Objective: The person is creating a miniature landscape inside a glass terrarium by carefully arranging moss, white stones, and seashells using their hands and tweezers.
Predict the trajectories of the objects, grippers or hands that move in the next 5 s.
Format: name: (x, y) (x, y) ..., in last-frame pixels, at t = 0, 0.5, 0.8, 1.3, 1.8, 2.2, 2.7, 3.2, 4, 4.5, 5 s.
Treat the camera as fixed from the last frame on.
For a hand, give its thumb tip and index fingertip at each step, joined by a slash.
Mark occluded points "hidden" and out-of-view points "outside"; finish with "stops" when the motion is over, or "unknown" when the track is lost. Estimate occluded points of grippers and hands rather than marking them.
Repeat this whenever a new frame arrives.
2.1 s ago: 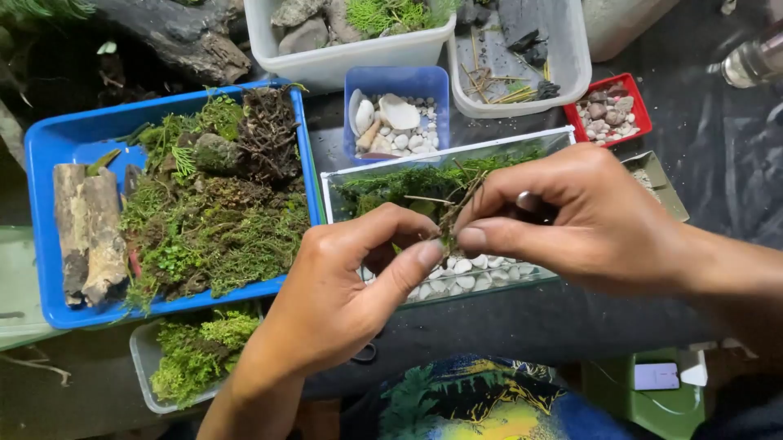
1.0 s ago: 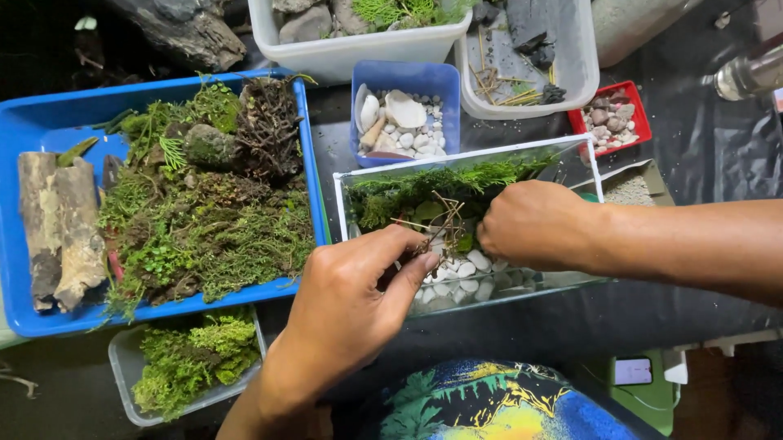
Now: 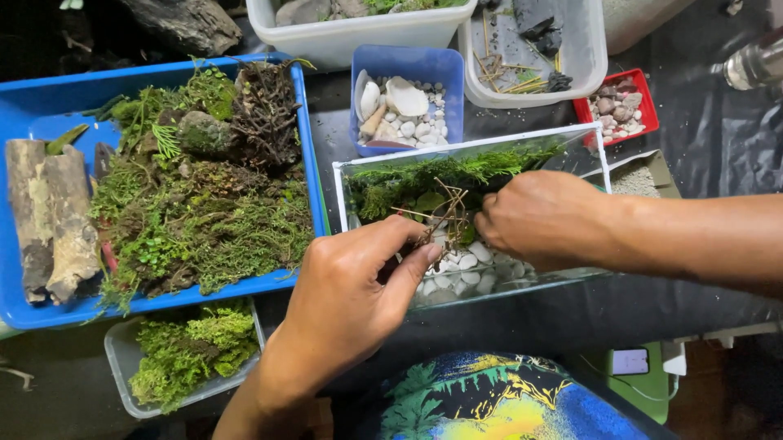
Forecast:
metal tweezers: hidden hidden hidden hidden hidden hidden (622, 219) (668, 183) (576, 196) (524, 210) (528, 218)
bunch of thin brown twigs: (443, 213) (441, 213) (440, 212) (442, 217) (440, 217) (443, 218) (504, 219) (547, 191) (502, 223) (468, 229) (466, 234)
left hand: (434, 249)/(425, 251) (432, 248)/(423, 248) (433, 248)/(425, 242) (436, 247)/(427, 241) (437, 249)/(425, 239) (437, 250)/(429, 241) (488, 247)/(478, 244) (530, 215)/(511, 222) (491, 237)/(481, 224) (473, 243)/(462, 223) (468, 253)/(447, 249)
right hand: (511, 226)/(506, 224) (503, 228)/(520, 227) (508, 223)/(521, 226) (525, 207)/(533, 214) (522, 209)/(527, 216) (525, 211)/(530, 220) (542, 269)/(522, 186) (548, 227)/(557, 172) (495, 231)/(503, 223) (462, 244)/(472, 228) (466, 257)/(472, 243)

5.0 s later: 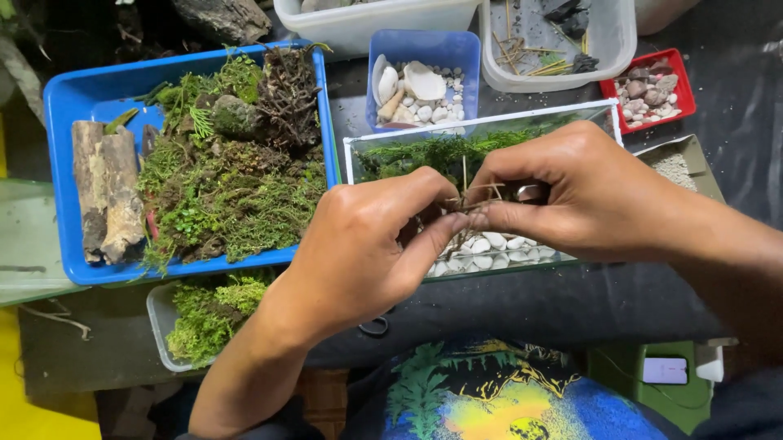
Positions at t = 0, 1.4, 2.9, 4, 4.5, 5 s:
metal tweezers: (529, 192) (403, 208) (432, 211) (422, 223) (422, 222) (413, 226)
bunch of thin brown twigs: (465, 205) (392, 230) (409, 230) (414, 242) (408, 238) (412, 244)
left hand: (464, 222)/(443, 217) (381, 270)/(391, 246) (374, 254)/(387, 251) (380, 277)/(398, 264) (380, 266)/(396, 255) (387, 273)/(385, 266)
right hand: (466, 229)/(473, 216) (403, 232)/(421, 238) (423, 235)/(443, 241) (423, 248)/(418, 257) (418, 256)/(426, 262) (404, 262)/(425, 254)

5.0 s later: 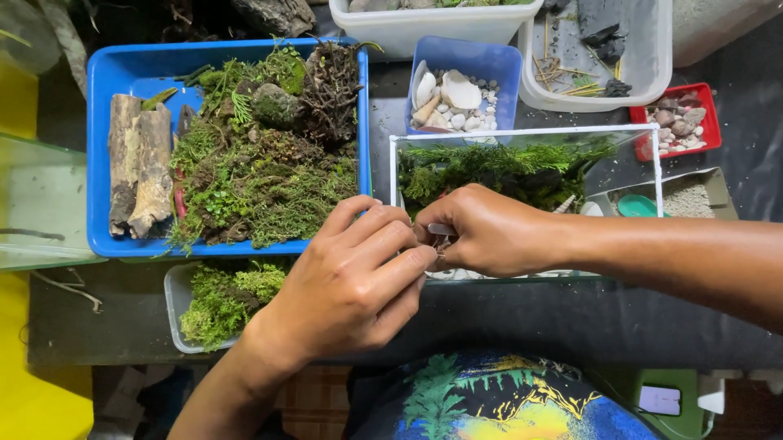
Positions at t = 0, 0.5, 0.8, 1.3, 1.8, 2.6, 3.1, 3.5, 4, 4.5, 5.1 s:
metal tweezers: (440, 229) (442, 237) (455, 233) (464, 248) (438, 254) (439, 256) (446, 254) hidden hidden hidden hidden
bunch of thin brown twigs: (438, 246) (433, 253) (433, 252) (432, 252) hidden hidden hidden (416, 234) (415, 233) (439, 254) (437, 259)
left hand: (424, 269)/(422, 262) (435, 293)/(445, 270) (436, 287)/(415, 279) (442, 283)/(420, 275) (434, 289)/(413, 281) (430, 278)/(432, 262) (422, 264)/(430, 259) (418, 261)/(426, 256) (414, 259)/(423, 252) (410, 257)/(438, 238) (413, 258)/(435, 231)
right hand: (427, 263)/(451, 257) (442, 260)/(452, 263) (454, 258)/(429, 259) (473, 260)/(491, 263) (450, 266)/(456, 270) (456, 261)/(451, 271) (458, 259)/(445, 267) (449, 250)/(408, 241) (457, 252)/(404, 240) (458, 257)/(427, 244) (474, 266)/(461, 260)

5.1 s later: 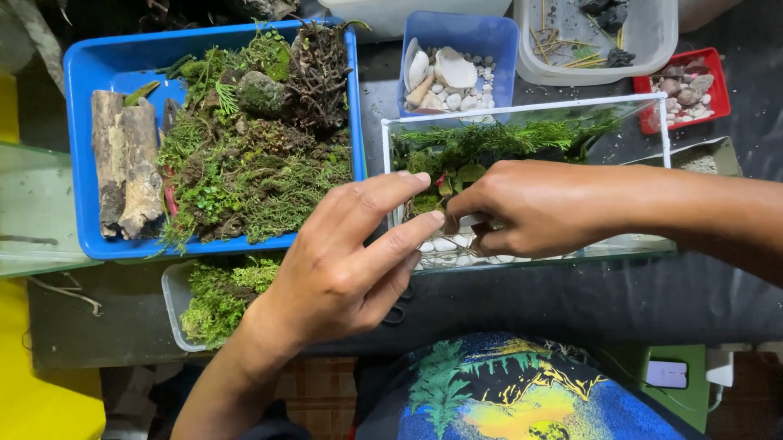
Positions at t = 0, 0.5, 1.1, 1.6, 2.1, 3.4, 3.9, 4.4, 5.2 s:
metal tweezers: hidden (445, 232) (479, 228) outside hidden (765, 214) outside (780, 43) hidden
bunch of thin brown twigs: (440, 244) (412, 229) (413, 228) hidden hidden hidden hidden hidden hidden
left hand: (414, 244)/(437, 215) (432, 269)/(432, 246) (426, 271)/(423, 254) (421, 277)/(429, 256) (470, 318)/(431, 282) (437, 288)/(430, 272) (443, 284)/(447, 257) (443, 287)/(447, 257) (448, 233)/(459, 220)
right hand: (479, 249)/(465, 244) (440, 251)/(456, 262) (463, 252)/(448, 254) (727, 213)/(653, 193) outside/(772, 187) outside/(746, 188) (730, 92)/(726, 89) (724, 52)/(718, 51) (500, 62)/(486, 81)

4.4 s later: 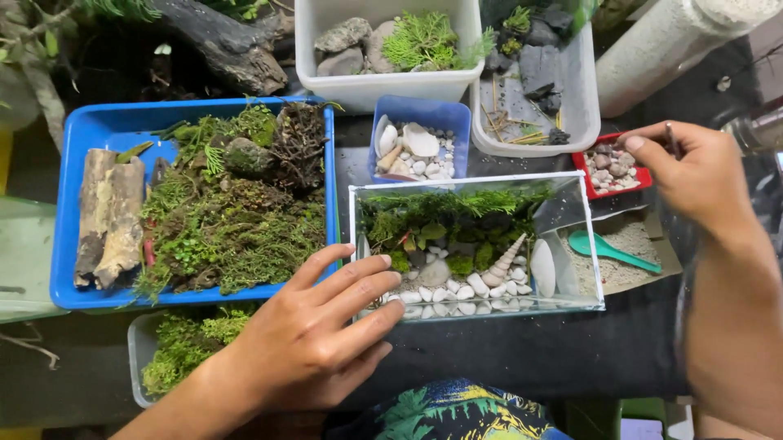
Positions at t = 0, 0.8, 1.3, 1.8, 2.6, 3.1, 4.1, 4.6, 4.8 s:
metal tweezers: (670, 137) hidden hidden hidden hidden hidden hidden (479, 270) (439, 291)
left hand: (390, 340)/(394, 312) (395, 290)/(405, 279) unknown
right hand: (631, 141)/(627, 139) (451, 141)/(442, 155) (426, 164)/(433, 164) (421, 159)/(423, 149) (416, 289)/(404, 279) (412, 293)/(420, 301) (417, 307)/(422, 306) (465, 298)/(446, 285) (444, 305)/(425, 309)

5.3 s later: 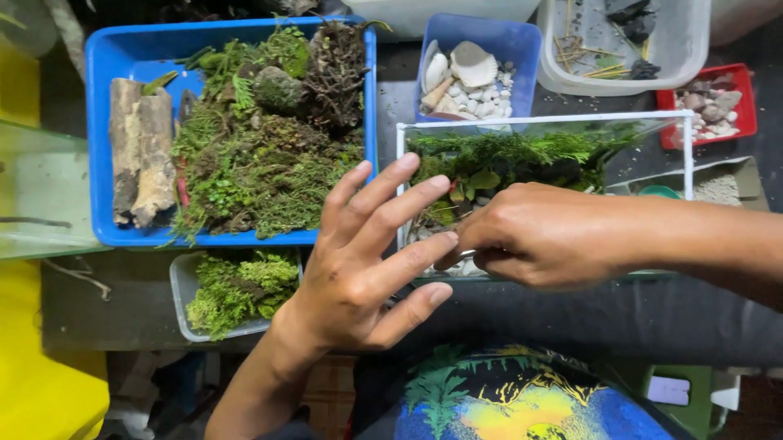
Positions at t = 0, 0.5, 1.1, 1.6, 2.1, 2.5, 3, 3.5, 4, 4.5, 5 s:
metal tweezers: (470, 254) (623, 201) (587, 281) hidden hidden hidden hidden hidden (612, 229) (599, 235) (589, 214)
left hand: (447, 287)/(455, 243) (462, 307)/(466, 260) (526, 313)/(524, 244) (523, 254)/(538, 221) (457, 274)/(465, 253) (457, 272)/(464, 258) (454, 274)/(462, 257) (526, 282)/(527, 242) (490, 246)/(482, 245) (493, 248)/(487, 247) (462, 242)/(472, 224)
right hand: (482, 265)/(478, 273) (629, 218)/(578, 231) (658, 270)/(650, 239) (626, 254)/(593, 238) (615, 204)/(614, 199) (604, 209)/(609, 204) (599, 209)/(618, 206) (692, 275)/(642, 247) (653, 242)/(631, 211) (633, 247)/(617, 215) (624, 224)/(617, 205)

